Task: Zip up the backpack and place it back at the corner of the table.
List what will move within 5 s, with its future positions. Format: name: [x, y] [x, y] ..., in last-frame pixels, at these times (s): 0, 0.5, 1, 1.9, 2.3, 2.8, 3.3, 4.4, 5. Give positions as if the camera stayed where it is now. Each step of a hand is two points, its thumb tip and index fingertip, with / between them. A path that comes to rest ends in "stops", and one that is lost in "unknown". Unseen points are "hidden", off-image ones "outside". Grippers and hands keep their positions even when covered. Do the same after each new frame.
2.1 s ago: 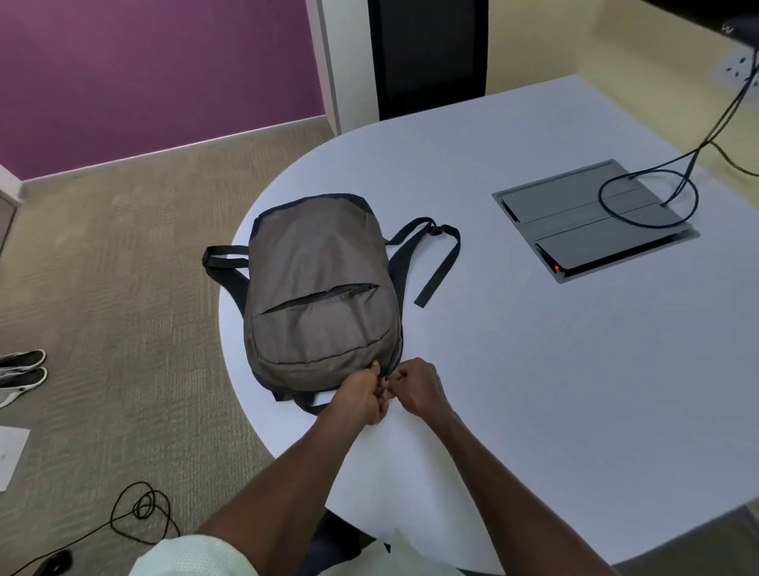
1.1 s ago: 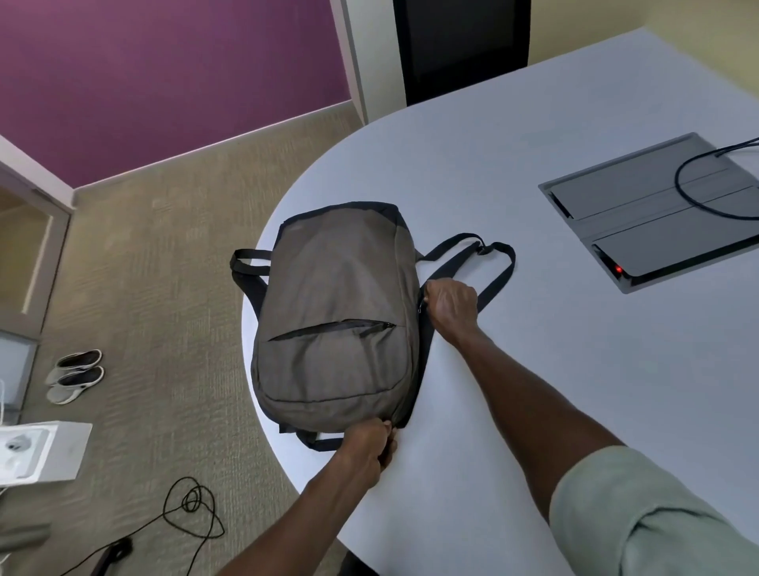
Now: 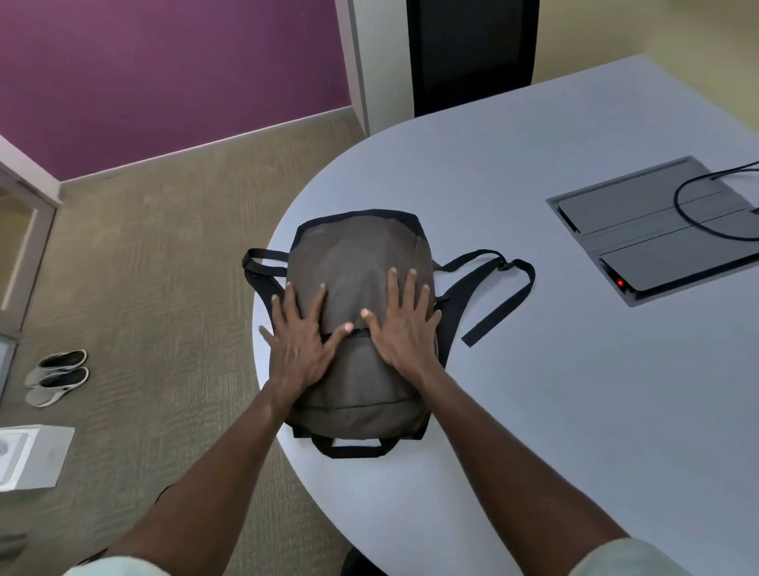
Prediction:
grey-brown backpack: [359, 321] [359, 324] [355, 314] [349, 314] [360, 321] [358, 318] [374, 345] [588, 420] [756, 459]
left hand: [347, 323]/[319, 290] [356, 365]/[325, 325] [356, 351]/[322, 313] [282, 306]/[254, 309] [277, 277]/[289, 306] [303, 262]/[300, 278] [325, 289]/[313, 287] [597, 331]/[552, 307] outside/[752, 322]
right hand: [366, 309]/[394, 272] [377, 335]/[407, 301] [373, 323]/[401, 289] [420, 295]/[436, 288] [430, 276]/[422, 301] [394, 259]/[400, 283] [425, 294]/[434, 296] outside/[732, 395] outside

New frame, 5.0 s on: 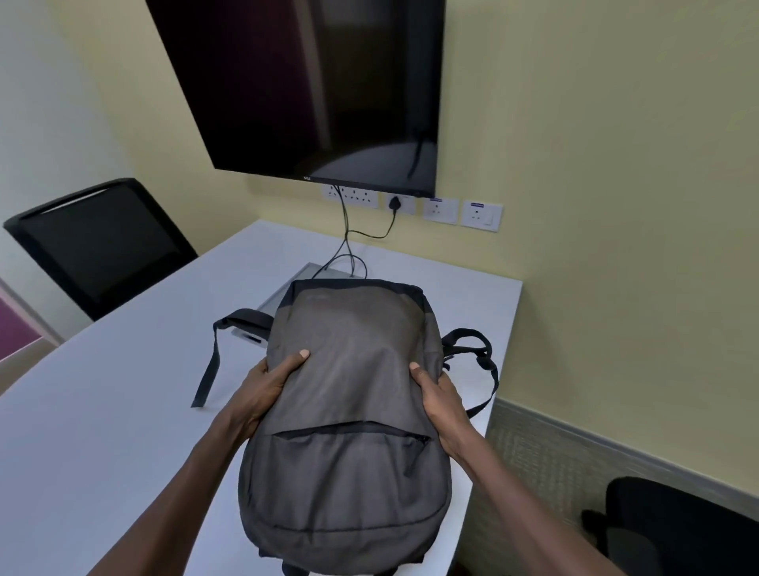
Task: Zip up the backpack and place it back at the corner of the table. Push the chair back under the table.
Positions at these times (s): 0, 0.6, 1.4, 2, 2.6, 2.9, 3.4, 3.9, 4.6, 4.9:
grey-brown backpack: [347, 422] [440, 344] [448, 325] [449, 317] [453, 309] [456, 305] stops
left hand: [307, 350]/[294, 353] [431, 278]/[410, 286] [440, 268]/[424, 280] [437, 265]/[416, 266] [458, 299]/[447, 276] [453, 294]/[441, 281] [413, 330]/[389, 314] [375, 373]/[348, 342] [350, 402]/[316, 363] [344, 429]/[307, 382]
right hand: [411, 360]/[413, 363] [495, 301]/[495, 313] [495, 292]/[499, 304] [500, 284]/[516, 296] [452, 318]/[465, 301] [454, 322]/[465, 293] [443, 356]/[454, 325] [427, 379]/[443, 349] [427, 394]/[441, 353] [421, 416]/[438, 371]

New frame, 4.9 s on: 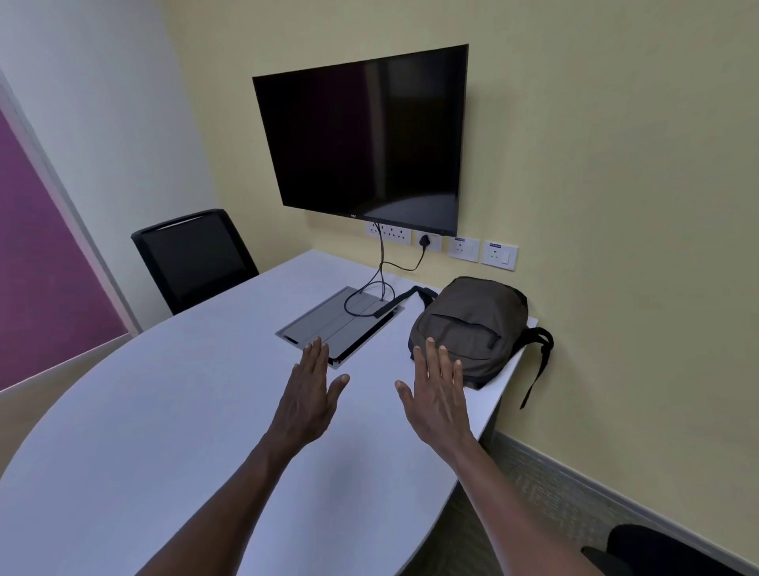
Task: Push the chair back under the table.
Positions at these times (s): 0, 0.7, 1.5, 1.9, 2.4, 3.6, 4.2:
left hand: [342, 376]/[322, 343] [264, 462]/[250, 404] [336, 571]/[320, 468] outside outside unknown
right hand: [401, 379]/[421, 353] [332, 474]/[374, 420] outside/[481, 528] outside outside unknown

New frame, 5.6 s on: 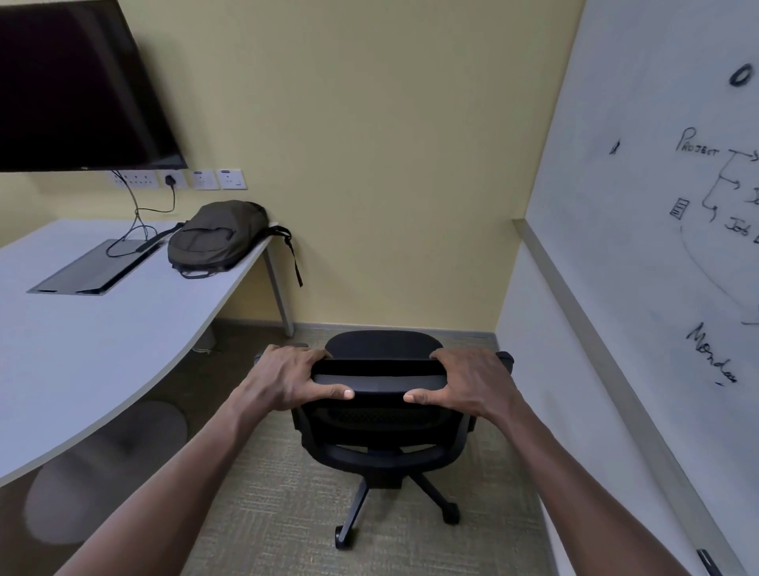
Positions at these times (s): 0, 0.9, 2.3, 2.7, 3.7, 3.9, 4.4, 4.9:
black wheeled office chair: [382, 416] [377, 350] [325, 315] [328, 298] [296, 269] [294, 265] [290, 253] [286, 249]
left hand: [348, 388]/[332, 358] [366, 319]/[332, 310] [319, 277]/[282, 276] [329, 256]/[288, 261] [297, 224]/[267, 241] [294, 219]/[264, 236] [291, 208]/[264, 225] [284, 202]/[258, 220]
right hand: [408, 395]/[437, 360] [406, 311]/[412, 291] [350, 265]/[346, 255] [351, 245]/[342, 239] [310, 219]/[298, 215] [306, 213]/[293, 211] [299, 202]/[282, 203] [291, 198]/[273, 200]

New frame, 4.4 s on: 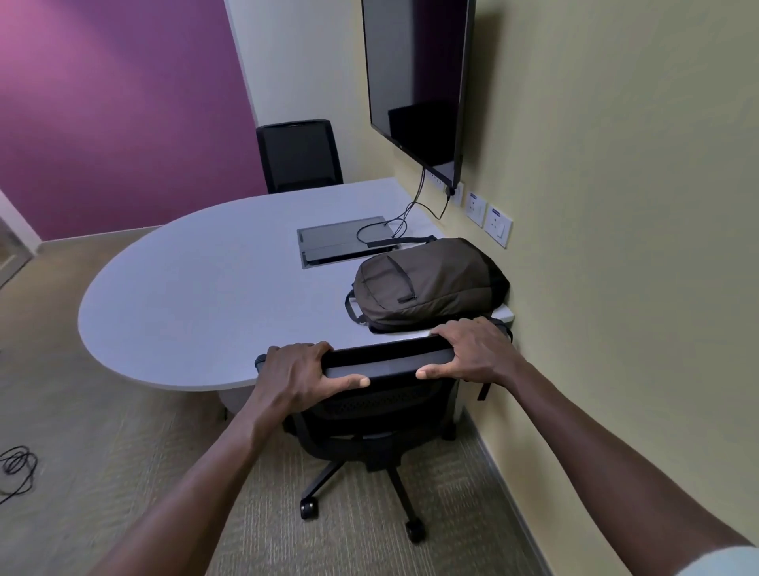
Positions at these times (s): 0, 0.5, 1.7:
black wheeled office chair: [377, 407] [395, 390] [387, 401]
left hand: [365, 378]/[330, 358] [376, 355]/[338, 343] [371, 357]/[338, 341]
right hand: [418, 370]/[432, 334] [425, 348]/[434, 315] [425, 351]/[432, 318]

